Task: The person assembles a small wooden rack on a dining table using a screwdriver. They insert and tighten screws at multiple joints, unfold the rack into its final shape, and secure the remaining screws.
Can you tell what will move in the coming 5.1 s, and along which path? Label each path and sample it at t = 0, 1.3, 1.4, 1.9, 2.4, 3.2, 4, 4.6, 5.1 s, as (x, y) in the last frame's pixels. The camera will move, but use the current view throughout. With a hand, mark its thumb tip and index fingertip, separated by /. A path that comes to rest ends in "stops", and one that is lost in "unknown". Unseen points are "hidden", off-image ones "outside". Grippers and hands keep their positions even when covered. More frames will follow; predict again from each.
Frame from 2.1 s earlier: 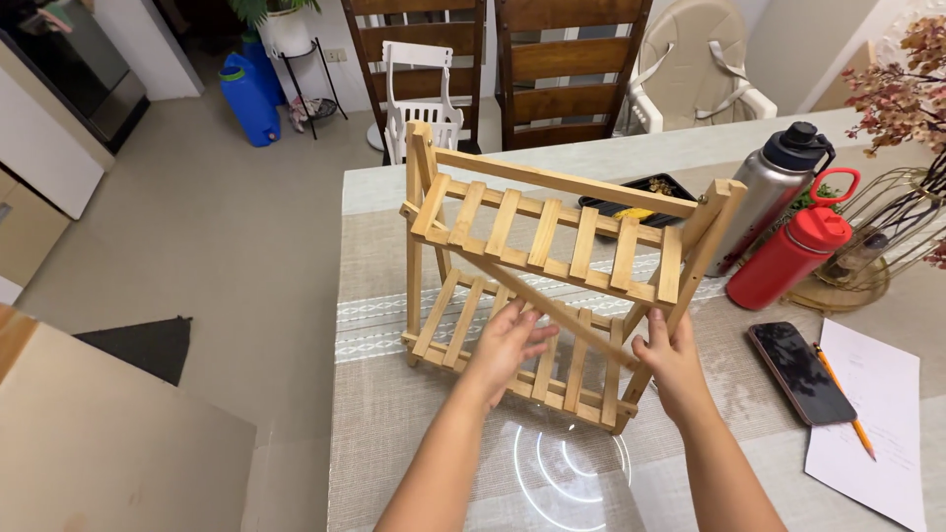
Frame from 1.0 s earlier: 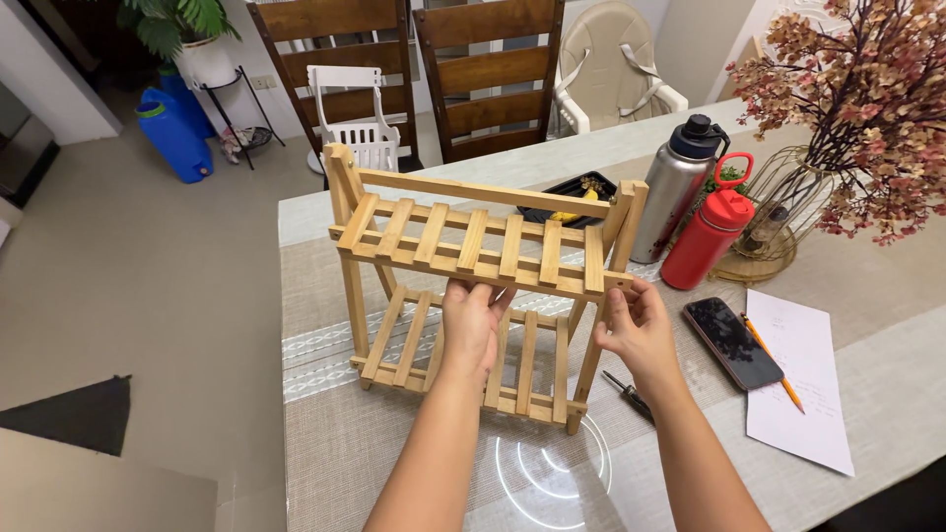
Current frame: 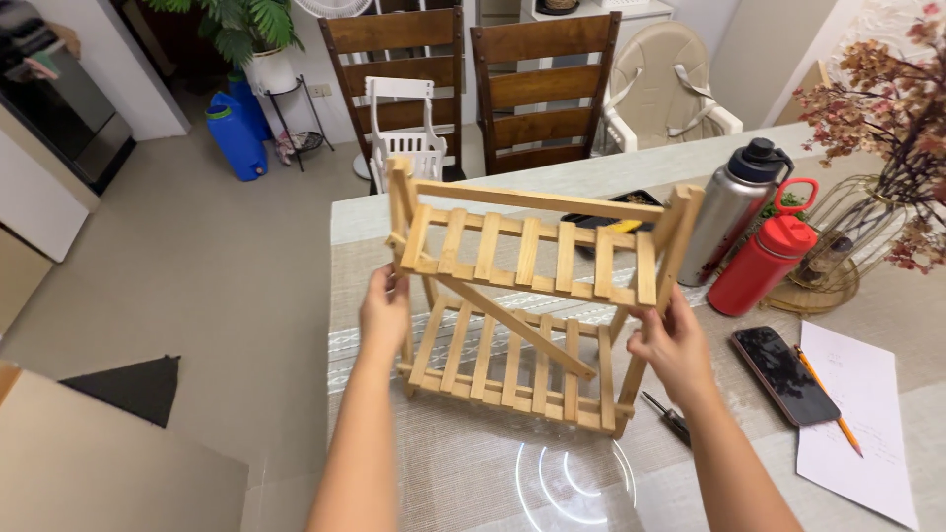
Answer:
wooden slatted rack: (525, 296) (532, 331) (535, 337) (538, 336) (536, 340) (542, 347) (537, 339) (533, 338) (533, 331)
black-handled screwdriver: (673, 423) (646, 366) (555, 377) (500, 376) (491, 387) (475, 417) (508, 391) (515, 392) (499, 395)
left hand: (404, 283)/(394, 271) (422, 346)/(405, 309) (425, 344)/(414, 305) (439, 363)/(432, 325) (440, 370)/(431, 346) (446, 375)/(439, 353) stops
right hand: (644, 309)/(651, 275) (666, 371)/(649, 353) (587, 382)/(574, 371) (524, 401)/(522, 369) (519, 416)/(523, 374) (511, 424)/(509, 394) (547, 411)/(549, 385) (550, 407)/(538, 389) (533, 421)/(518, 381)

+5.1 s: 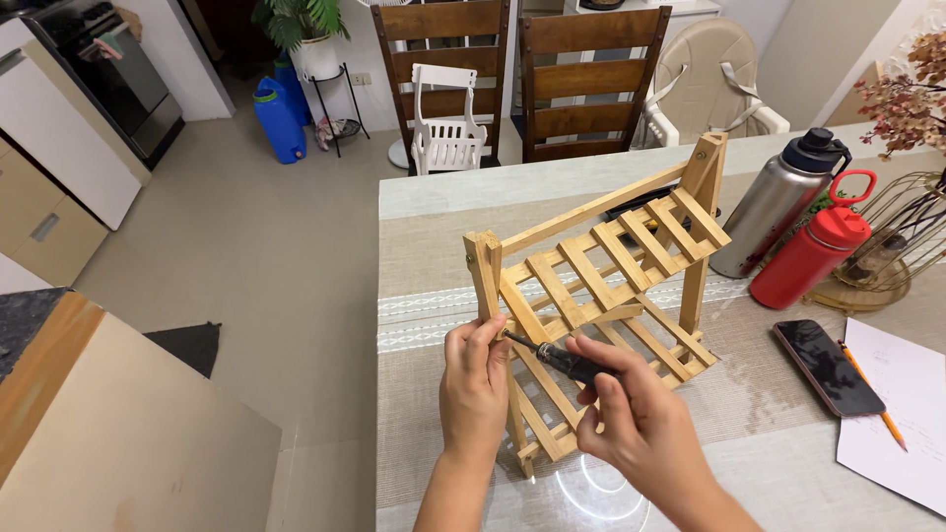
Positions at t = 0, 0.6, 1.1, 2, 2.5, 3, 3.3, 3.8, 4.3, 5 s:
wooden slatted rack: (596, 300) (589, 296) (580, 298) (558, 294) (573, 298) (585, 304) (595, 302) (590, 302) (584, 306) (580, 304)
black-handled screwdriver: (562, 358) (565, 368) (533, 348) (515, 368) (534, 387) (548, 366) (550, 373) (544, 377) (536, 376) (528, 370)
left hand: (507, 342)/(500, 316) (505, 344)/(520, 354) (488, 319)/(488, 325) (458, 331)/(463, 331) (474, 341)/(481, 336) (495, 342)/(505, 346) (505, 341)/(518, 348) (501, 341)/(518, 344) (495, 343)/(513, 353) (487, 337)/(507, 340)
right hand: (593, 387)/(579, 346) (573, 388)/(590, 379) (552, 362)/(547, 350) (538, 375)/(517, 355) (570, 400)/(546, 379) (560, 411)/(562, 356) (559, 402)/(555, 367) (551, 411)/(538, 369) (546, 407)/(544, 374) (538, 402)/(534, 370)

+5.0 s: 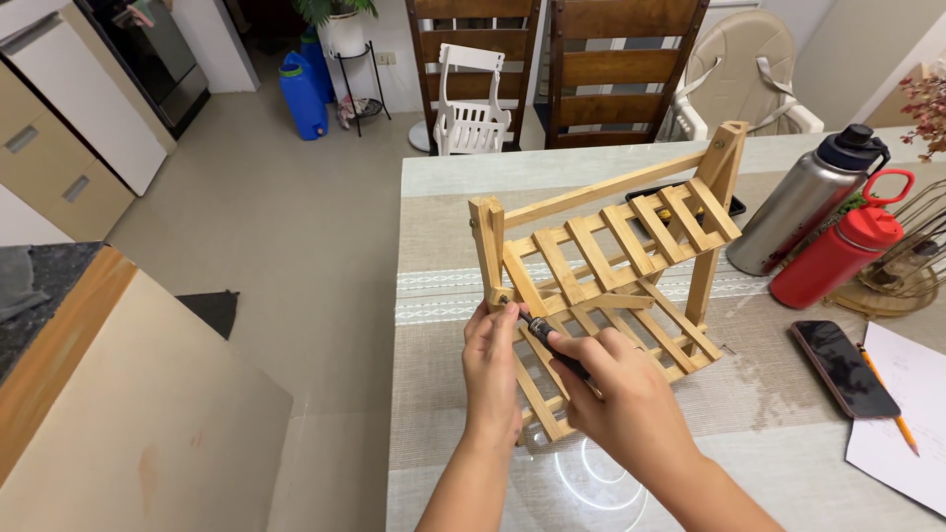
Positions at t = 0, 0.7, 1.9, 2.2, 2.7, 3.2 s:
right hand: (558, 370)/(556, 340) (546, 394)/(565, 345) (554, 388)/(562, 364) (581, 355)/(591, 349) (562, 380)/(568, 353) (559, 395)/(581, 334)

